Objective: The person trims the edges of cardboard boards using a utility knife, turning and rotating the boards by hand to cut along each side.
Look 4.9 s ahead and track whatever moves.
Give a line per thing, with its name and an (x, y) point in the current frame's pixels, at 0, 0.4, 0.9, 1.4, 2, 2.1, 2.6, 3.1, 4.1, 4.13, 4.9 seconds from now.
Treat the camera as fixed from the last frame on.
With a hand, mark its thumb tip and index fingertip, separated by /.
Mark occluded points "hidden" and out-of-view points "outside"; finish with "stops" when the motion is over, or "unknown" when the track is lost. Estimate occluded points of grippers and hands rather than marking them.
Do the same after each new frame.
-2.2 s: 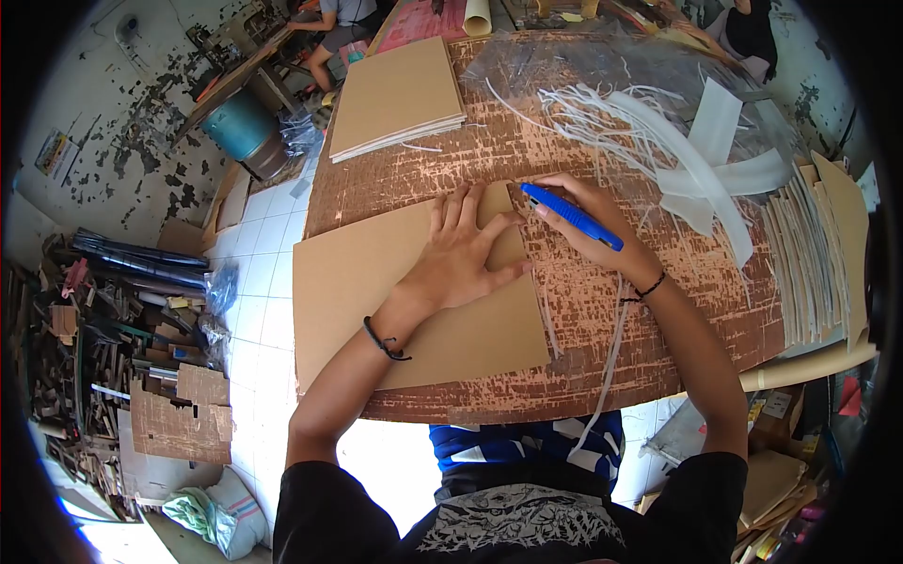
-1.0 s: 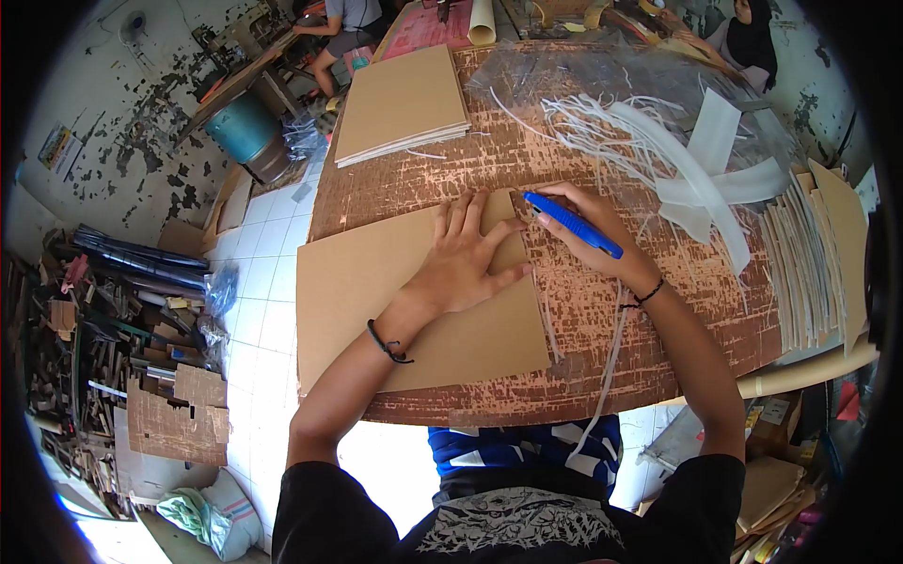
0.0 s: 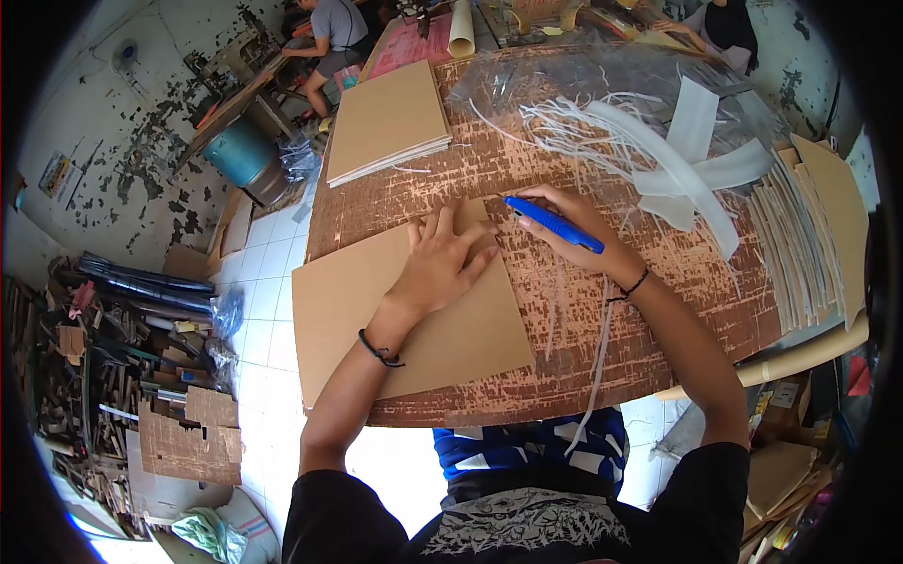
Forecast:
blue utility knife: (552, 223) (551, 223) (552, 211) (549, 222) (564, 217) (567, 213) (569, 217) (564, 217) (559, 224) stops
left hand: (490, 253)/(491, 228) (486, 252)/(469, 212) (499, 258)/(485, 213) (494, 252)/(484, 214) (496, 244)/(480, 204) (501, 244)/(488, 207) (503, 207)/(493, 215) (483, 193)/(473, 206) (496, 264)/(489, 240) (497, 262)/(489, 240) (504, 254)/(487, 244)
right hand: (523, 222)/(520, 197) (522, 218)/(519, 195) (521, 199)/(519, 202) (518, 212)/(514, 209) (533, 202)/(532, 196) (537, 200)/(534, 197) (538, 203)/(535, 197) (531, 206)/(529, 202) (524, 218)/(523, 209) stops

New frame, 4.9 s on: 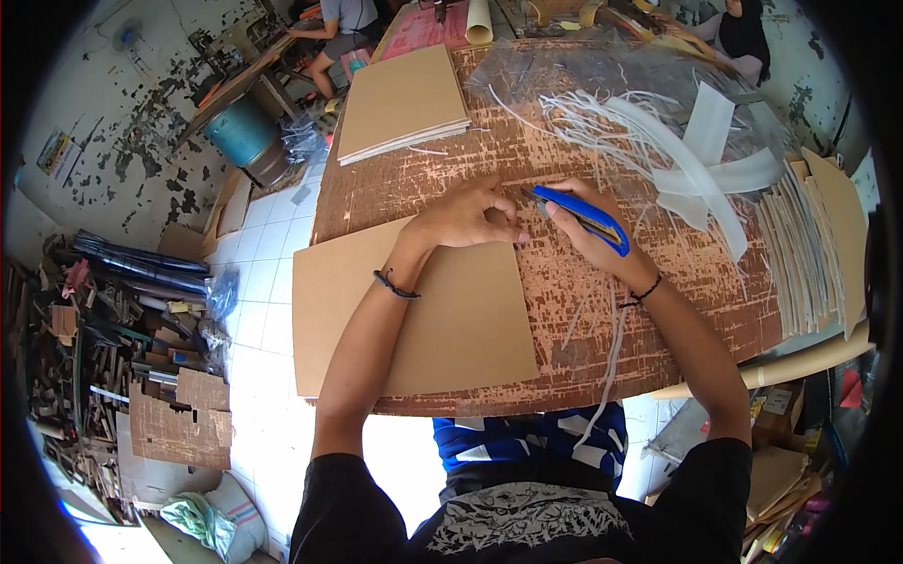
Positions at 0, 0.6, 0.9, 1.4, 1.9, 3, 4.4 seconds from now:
brown cardboard board: (413, 302) (412, 302) (414, 301) (411, 305) (400, 308) (403, 80) (408, 237)
left hand: (524, 241)/(505, 230) (524, 223)/(512, 219) (525, 208)/(511, 209) (520, 213)/(515, 212) (525, 222)/(494, 209) outside/(181, 12) (376, 162)/(367, 146)
right hand: (546, 208)/(545, 196) (546, 210)/(546, 196) (545, 211)/(544, 196) (550, 203)/(544, 194) (569, 185)/(553, 186) (581, 183)/(560, 189) (580, 176)/(554, 200)

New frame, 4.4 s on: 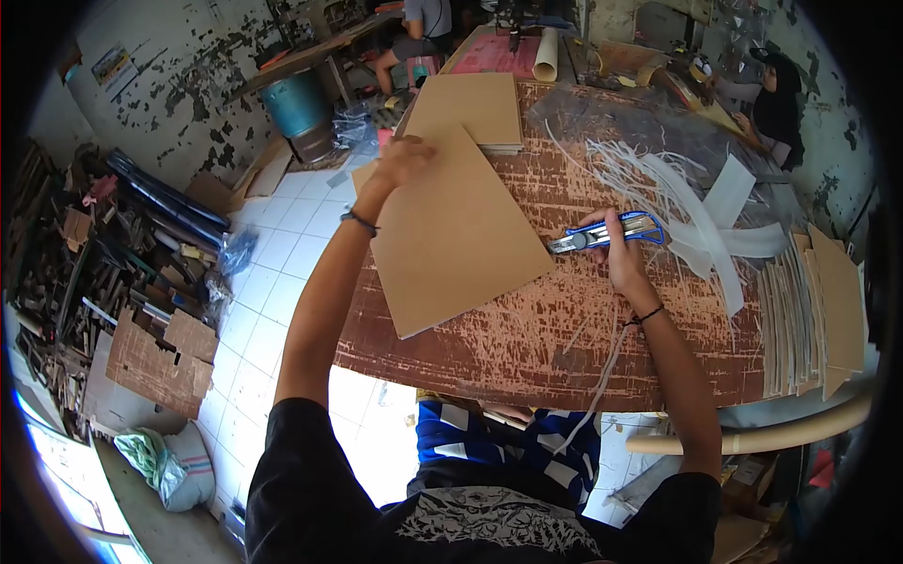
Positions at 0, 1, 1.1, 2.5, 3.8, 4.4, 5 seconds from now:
brown cardboard board: (449, 230) (442, 237) (442, 238) (454, 284) (459, 236) (466, 246) (470, 240)
blue utility knife: (608, 233) (605, 234) (606, 234) (614, 229) (630, 222) (611, 236) (605, 241)
left hand: (432, 160)/(427, 145) (457, 153)/(440, 136) (455, 152)/(439, 136) (480, 166)/(453, 143) (340, 172)/(335, 155) (504, 203)/(479, 171) (537, 221)/(535, 204)
right hand: (608, 208)/(582, 226) (610, 208)/(584, 226) (610, 208)/(584, 226) (629, 202)/(598, 215) (631, 196)/(607, 212) (590, 222)/(584, 220) (586, 224)/(579, 222)

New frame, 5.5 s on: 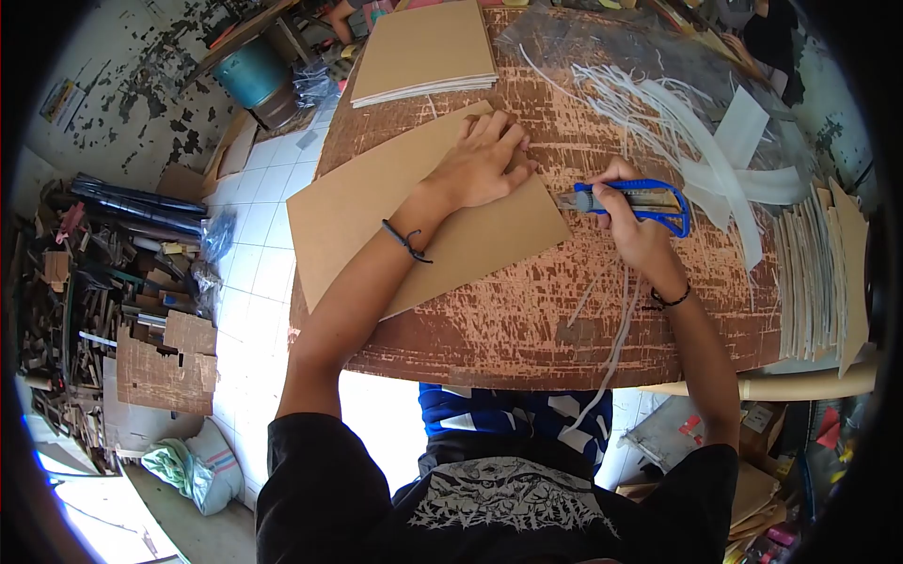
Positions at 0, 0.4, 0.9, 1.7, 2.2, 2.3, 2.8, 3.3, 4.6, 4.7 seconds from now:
blue utility knife: (626, 202) (630, 225) (622, 220) (642, 234) (655, 247) (663, 241) (627, 223) (624, 226) (648, 238) (658, 237)
left hand: (527, 168)/(518, 143) (546, 242)/(533, 153) (563, 250)/(521, 143) unknown
right hand: (595, 182)/(594, 188) (601, 204)/(600, 205) (595, 200)/(595, 189) (613, 214)/(614, 215) (628, 229)/(628, 236) (640, 216)/(636, 223) (603, 200)/(598, 189) (599, 204)/(596, 193) (621, 218)/(618, 224) (632, 214)/(624, 217)

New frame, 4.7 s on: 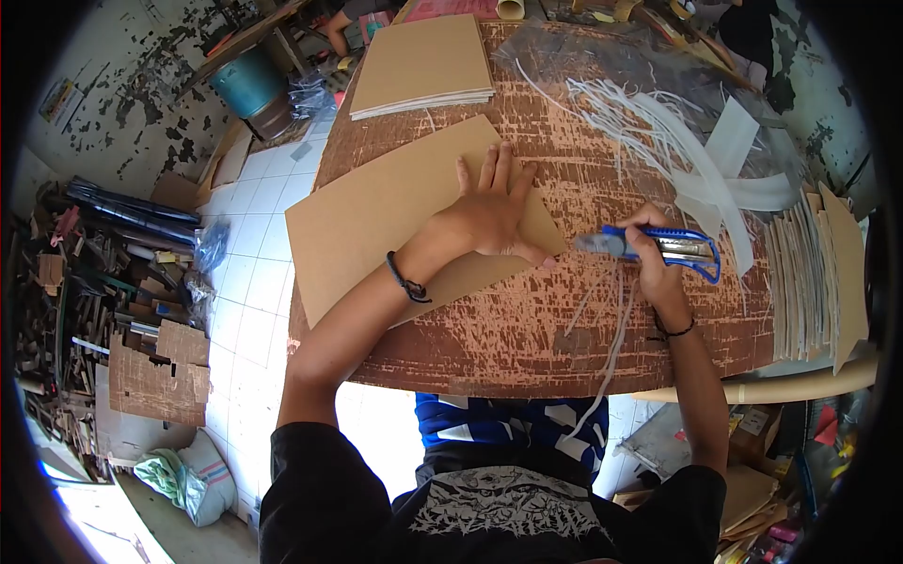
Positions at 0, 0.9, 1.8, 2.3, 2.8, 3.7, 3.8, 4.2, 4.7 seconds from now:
blue utility knife: (652, 247) (614, 235) (653, 251) (652, 239) (637, 239) (617, 249) (614, 248) (614, 246) (632, 246)
right hand: (626, 225)/(619, 228) (588, 223)/(584, 207) (618, 238)/(620, 244) (630, 216)/(631, 217) (612, 218)/(614, 219) (591, 227)/(585, 208) (586, 228)/(580, 208) (587, 225)/(580, 207) (608, 223)/(595, 222)

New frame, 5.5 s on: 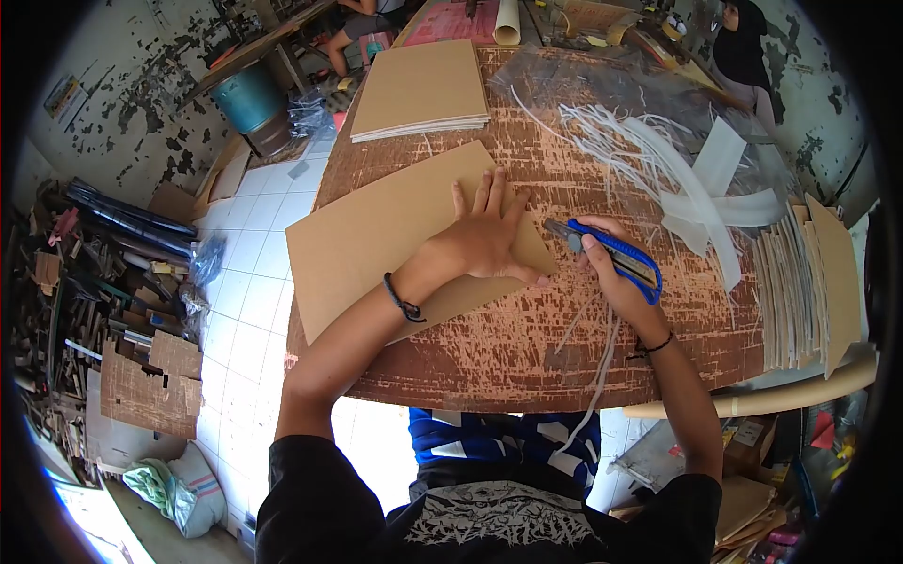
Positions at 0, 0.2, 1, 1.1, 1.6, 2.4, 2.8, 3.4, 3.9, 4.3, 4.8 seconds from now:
brown cardboard board: hidden hidden (420, 242) (422, 240) (461, 256) (445, 261) (444, 262) (442, 263) (461, 273) (469, 285) (476, 298)
blue utility knife: (611, 255) (612, 255) (638, 259) (639, 256) (658, 264) (634, 271) (642, 291) (664, 268) (644, 260) (714, 300) (714, 300)
right hand: (585, 236)/(579, 221) (586, 236)/(578, 220) (613, 242)/(603, 246) (614, 236)/(603, 239) (604, 243)/(600, 231) (590, 254)/(589, 252) (594, 280)/(598, 277) (625, 248)/(622, 251) (632, 238)/(619, 217) (590, 298)/(575, 290) (574, 327)/(552, 324)

